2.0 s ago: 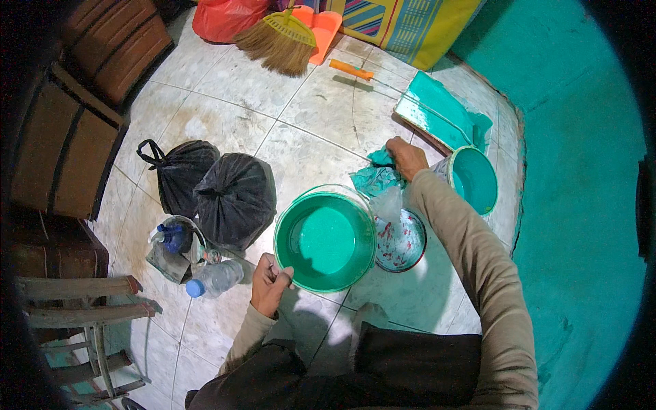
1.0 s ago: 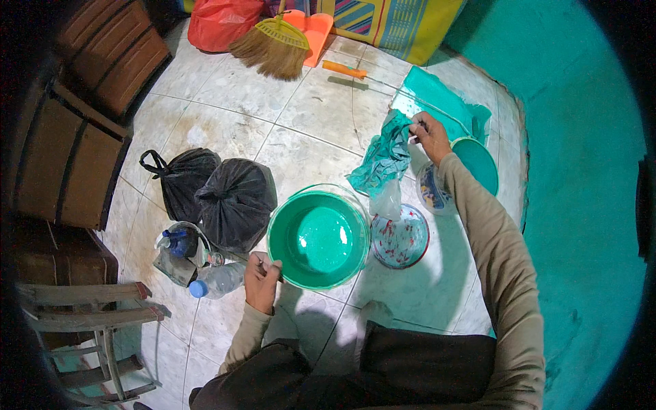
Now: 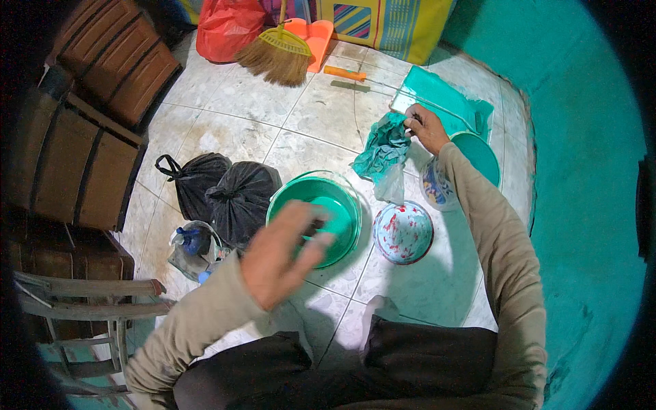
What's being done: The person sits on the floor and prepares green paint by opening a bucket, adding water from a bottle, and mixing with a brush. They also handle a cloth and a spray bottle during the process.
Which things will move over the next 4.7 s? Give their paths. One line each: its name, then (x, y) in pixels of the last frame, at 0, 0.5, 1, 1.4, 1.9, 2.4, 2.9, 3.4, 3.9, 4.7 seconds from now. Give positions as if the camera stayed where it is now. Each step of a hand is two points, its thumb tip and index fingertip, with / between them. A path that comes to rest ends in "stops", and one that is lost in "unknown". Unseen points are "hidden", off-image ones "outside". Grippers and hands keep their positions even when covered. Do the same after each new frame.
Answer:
paint-covered plastic bag: (383, 152) (384, 152) (389, 154) (405, 158) (418, 175) (397, 197) (384, 204) (380, 210) (377, 208) (359, 212)
left hand: (325, 243)/(326, 218) (407, 193)/(391, 176) (413, 176)/(369, 154) (435, 186)/(381, 152) (442, 205)/(405, 171) (427, 212)/(410, 188) (410, 215)/(406, 206) (407, 219)/(404, 199) (410, 218)/(407, 189) (363, 215)/(373, 199)
right hand: (408, 121)/(407, 119) (406, 126)/(406, 124) (408, 132)/(408, 132) (426, 133)/(427, 132) (430, 156)/(434, 152) (391, 182)/(387, 173) (418, 270)/(416, 186) (421, 247)/(419, 223) (430, 246)/(420, 216) (419, 246)/(410, 215)

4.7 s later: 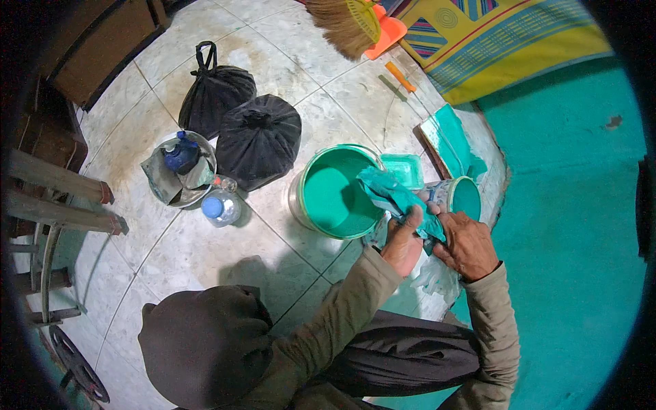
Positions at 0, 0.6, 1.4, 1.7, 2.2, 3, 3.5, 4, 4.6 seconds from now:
paint-covered plastic bag: (406, 205) (400, 210) (408, 219) (411, 227) (419, 218) (416, 222) (417, 217) stops
left hand: (419, 209)/(424, 201) (401, 198)/(411, 201) (385, 187)/(397, 198) (373, 189)/(386, 205) (372, 189)/(400, 180) (369, 194)/(384, 194) (365, 192)/(383, 181) (367, 193)/(386, 178) (367, 196)/(380, 194)
right hand: (437, 250)/(444, 225) (438, 248)/(441, 227) (441, 248)/(442, 231) (438, 250)/(442, 234) (447, 242)/(443, 228) (444, 242)/(449, 235) (444, 237)/(442, 223) (446, 231)/(445, 220) (446, 230)/(448, 222)

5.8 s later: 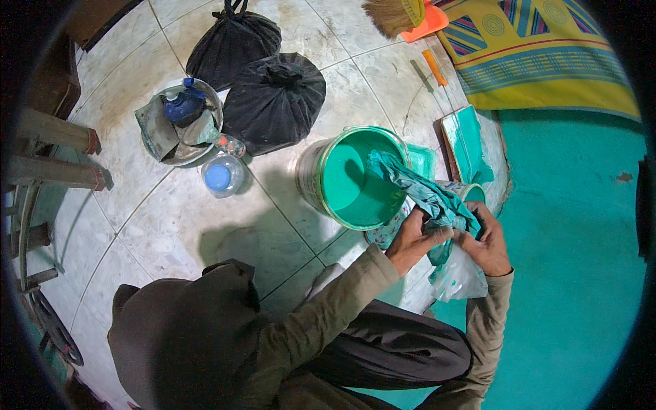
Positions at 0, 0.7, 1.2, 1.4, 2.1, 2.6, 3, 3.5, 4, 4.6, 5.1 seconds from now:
paint-covered plastic bag: (435, 203) (422, 200) (412, 207) (414, 206) (404, 205) (402, 199) (411, 208) (409, 220) (415, 221) (421, 219) (426, 226)
left hand: (452, 233)/(445, 203) (444, 235)/(431, 208) (435, 249)/(435, 230) (428, 228)/(438, 214) (421, 212)/(434, 194) (411, 201)/(426, 191) (407, 200)/(417, 188) (392, 191)/(402, 200) (389, 183)/(397, 197) (390, 180)/(400, 189) (383, 187)/(392, 195)
right hand: (456, 235)/(460, 211) (449, 230)/(448, 204) (444, 234)/(439, 214) (450, 237)/(444, 215) (426, 257)/(438, 206) (432, 237)/(432, 206) (439, 243)/(433, 215) (435, 244)/(428, 217) (443, 250)/(440, 224) (457, 249)/(452, 223) (457, 249)/(455, 223)

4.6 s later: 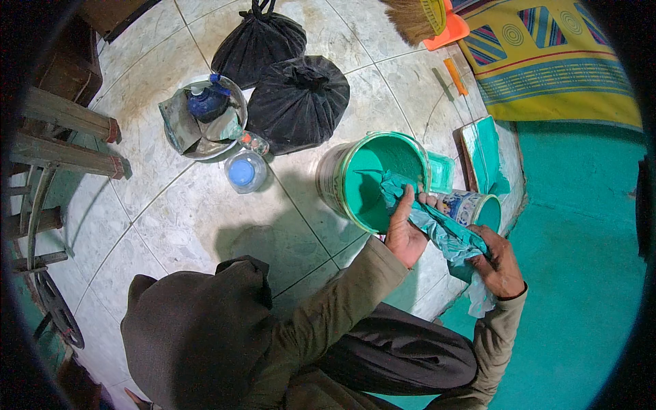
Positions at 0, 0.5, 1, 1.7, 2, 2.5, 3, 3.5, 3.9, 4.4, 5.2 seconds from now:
paint-covered plastic bag: (439, 227) (443, 234) (449, 234) (461, 227) (461, 226) (460, 227) (460, 226) (459, 227) (458, 227) (457, 228) (434, 234)
left hand: (410, 187)/(419, 196) (403, 193)/(411, 201) (397, 191)/(415, 203) (388, 191)/(425, 185) (396, 194)/(416, 188) (406, 196)/(413, 195) (398, 193)/(407, 196) (400, 193)/(404, 199) (400, 192)/(403, 198) (399, 192)/(402, 199) (415, 197)/(421, 193)
right hand: (472, 258)/(469, 232) (472, 258)/(471, 232) (481, 257)/(479, 231) (488, 249)/(488, 227) (488, 247)/(488, 223) (485, 247)/(488, 221) (484, 247)/(484, 221) (483, 247)/(484, 219) (484, 246)/(483, 220) (481, 246)/(480, 222) (445, 264)/(451, 239)

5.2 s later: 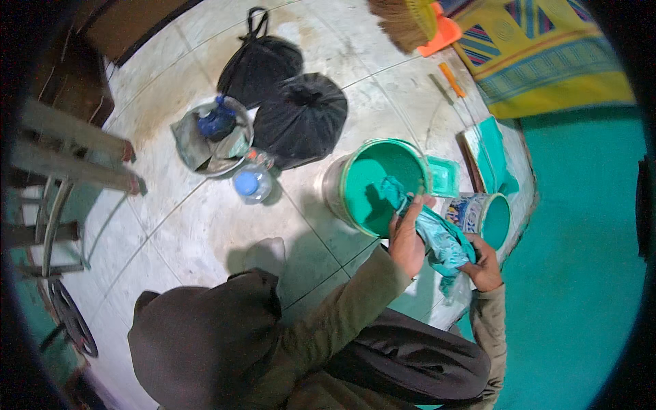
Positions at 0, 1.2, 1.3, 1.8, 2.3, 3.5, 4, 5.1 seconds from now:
paint-covered plastic bag: (437, 234) (481, 164) (472, 164) (449, 168) (444, 176) (444, 163) stops
left hand: (414, 198)/(421, 195) (480, 162)/(505, 154) (472, 159)/(496, 153) (447, 153)/(468, 154) (424, 162)/(435, 154) (427, 134)/(425, 120) (396, 149)/(390, 136) (203, 208)/(208, 197)
right hand: (452, 264)/(456, 239) (463, 171)/(473, 168) (457, 172)/(467, 168) (443, 188)/(458, 175) (431, 199)/(452, 191) (414, 251)/(418, 251) (433, 253)/(426, 246) (461, 252)/(442, 259)

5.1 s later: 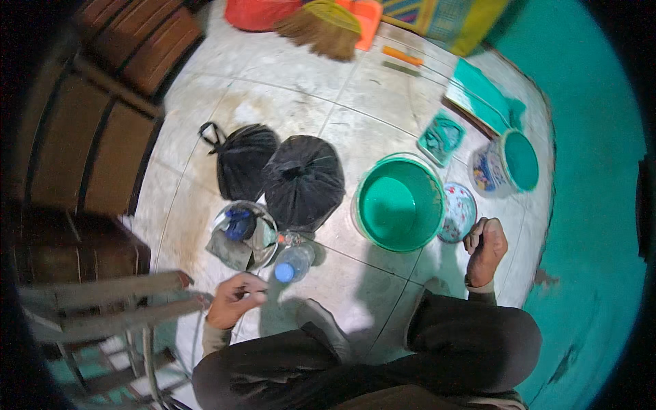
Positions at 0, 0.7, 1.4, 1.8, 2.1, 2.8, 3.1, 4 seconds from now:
green paint bucket with wire handle: (400, 203) (398, 199) (424, 272) (442, 330) (444, 340) stops
left hand: (264, 298)/(264, 287) (366, 178)/(358, 181) (398, 251)/(395, 249) (432, 318)/(431, 311) (440, 328)/(438, 321) stops
right hand: (492, 221)/(480, 236) (396, 333)/(396, 320) (399, 383)/(396, 373) (408, 401)/(410, 396) outside outside outside outside

